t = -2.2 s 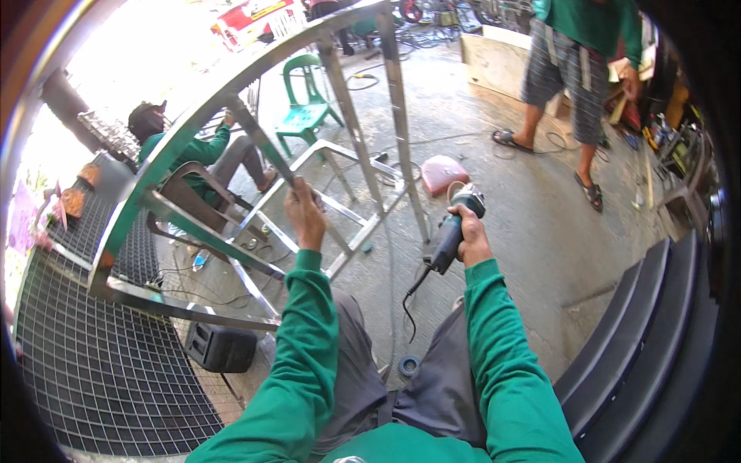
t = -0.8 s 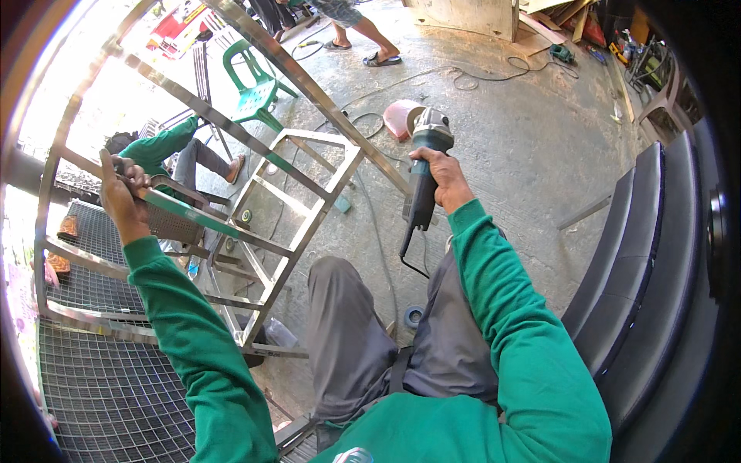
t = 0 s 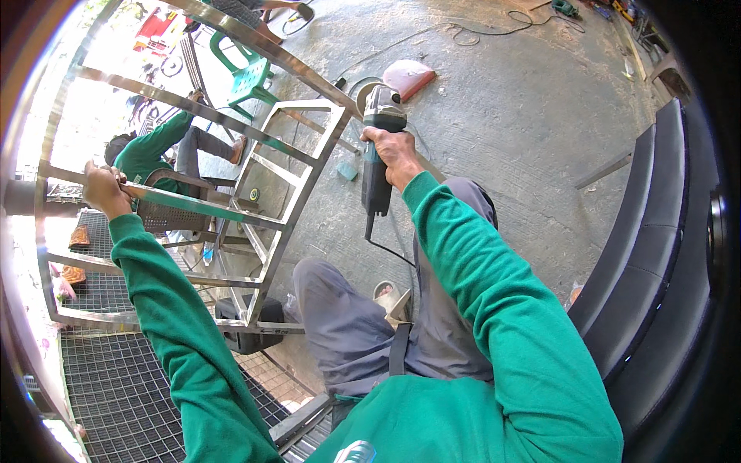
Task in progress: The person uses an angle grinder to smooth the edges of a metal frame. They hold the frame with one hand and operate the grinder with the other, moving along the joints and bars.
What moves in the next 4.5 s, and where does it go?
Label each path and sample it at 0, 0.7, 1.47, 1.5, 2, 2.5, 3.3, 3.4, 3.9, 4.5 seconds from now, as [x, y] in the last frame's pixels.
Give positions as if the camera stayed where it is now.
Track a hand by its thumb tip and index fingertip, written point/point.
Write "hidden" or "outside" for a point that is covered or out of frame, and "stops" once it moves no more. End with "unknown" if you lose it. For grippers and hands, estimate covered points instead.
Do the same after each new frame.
teal and black angle grinder: [380, 146] [386, 151] [389, 151] [390, 149] [386, 148] [390, 152] [390, 154] [389, 154] [394, 154] [401, 148]
right hand: [362, 133]/[368, 138] [368, 135]/[379, 142] [369, 133]/[380, 140] [369, 133]/[380, 139] [367, 135]/[378, 141] [368, 137]/[379, 143] [367, 141]/[380, 148] [367, 143]/[381, 149] [370, 143]/[384, 149] [381, 129]/[389, 137]

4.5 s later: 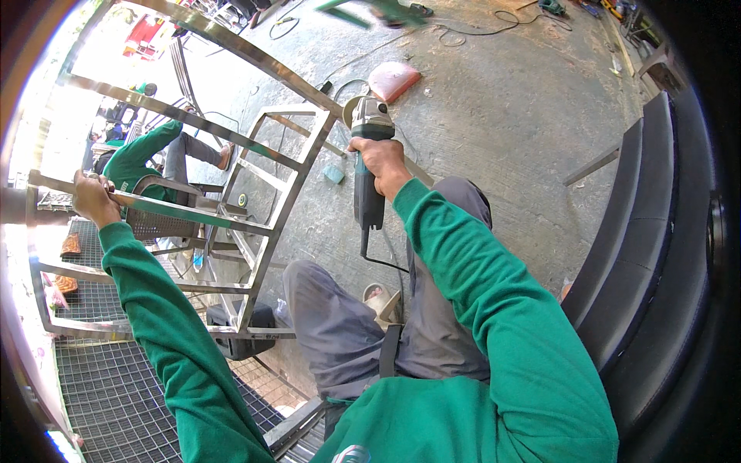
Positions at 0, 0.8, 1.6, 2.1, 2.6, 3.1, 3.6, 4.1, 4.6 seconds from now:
stainless steel chair frame: [203, 203] [207, 206] [207, 207] [208, 210] [209, 210] stops
teal and black angle grinder: [369, 160] [365, 151] [364, 152] [362, 150] [353, 141] [346, 136] [352, 144] stops
left hand: [88, 170]/[86, 163] [87, 171]/[88, 163] [86, 173]/[90, 165] [85, 172]/[94, 175] [85, 172]/[96, 177] [86, 178]/[98, 180] [91, 179]/[97, 171] [89, 177]/[101, 177] [89, 178]/[96, 170]
right hand: [349, 143]/[359, 150] [347, 137]/[357, 144] [346, 134]/[352, 143] [342, 127]/[349, 133] [333, 125]/[341, 130] [326, 120]/[331, 127] [332, 122]/[340, 129] [333, 125]/[340, 131] [335, 129]/[341, 133]

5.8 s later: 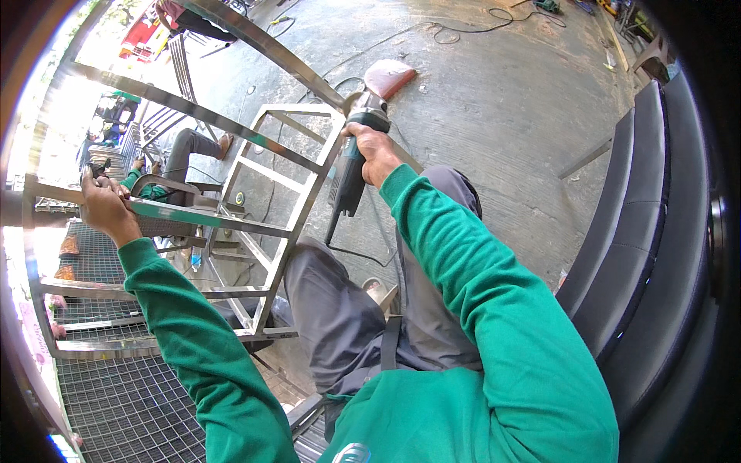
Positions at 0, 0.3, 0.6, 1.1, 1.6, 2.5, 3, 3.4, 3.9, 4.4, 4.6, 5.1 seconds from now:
stainless steel chair frame: [210, 208] [210, 208] [210, 207] [209, 209] [211, 211] [204, 223] [224, 205] [215, 222] [223, 234] [235, 242] [226, 232] [227, 264]
teal and black angle grinder: [359, 149] [355, 146] [359, 147] [359, 145] [391, 132] [432, 141] [449, 158] [458, 157] [454, 150] [451, 148] [468, 129] [469, 115]
left hand: [93, 175]/[93, 166] [94, 175]/[99, 167] [92, 174]/[96, 166] [91, 177]/[98, 168] [92, 176]/[94, 163] [94, 150]/[100, 160] [93, 129]/[100, 134] [90, 186]/[93, 210] [102, 246]/[110, 258] [126, 268]/[133, 279] [115, 244]/[124, 254] [151, 276]/[137, 287]
right hand: [345, 128]/[350, 132] [343, 125]/[348, 128] [348, 121]/[352, 126] [347, 122]/[348, 128] [384, 104]/[388, 111] [418, 117]/[422, 120] [443, 133]/[443, 134] [452, 133]/[454, 134] [444, 126]/[446, 129] [440, 129]/[442, 128] [453, 117]/[460, 118] [454, 111]/[461, 106]

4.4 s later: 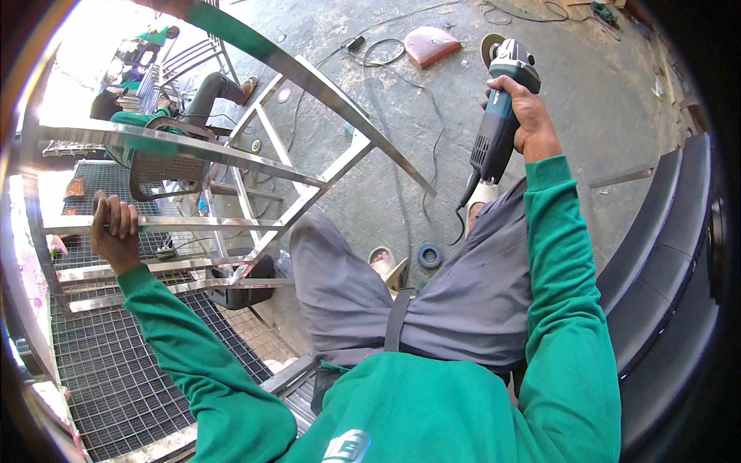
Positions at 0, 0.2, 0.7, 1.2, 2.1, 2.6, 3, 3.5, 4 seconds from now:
stainless steel chair frame: [226, 179] [219, 168] [208, 203] [188, 208] [225, 176] [243, 183] [234, 191] [232, 196] [231, 190]
teal and black angle grinder: [501, 109] [523, 93] [527, 78] [526, 89] [515, 95] [426, 167] [412, 192] [406, 195] [403, 193]
left hand: [98, 200]/[104, 212] [93, 173]/[100, 184] [120, 208]/[108, 222] [123, 211]/[138, 231] [118, 223]/[128, 232] [115, 231]/[126, 237] [115, 240]/[126, 232] [113, 243]/[122, 237] [114, 246]/[126, 238]
right hand: [491, 83]/[493, 86] [508, 74]/[515, 79] [510, 69]/[517, 67] [511, 76]/[515, 74] [498, 81]/[501, 82] [405, 164]/[419, 167] [395, 192]/[408, 195] [387, 191]/[398, 196] [382, 190]/[394, 192]

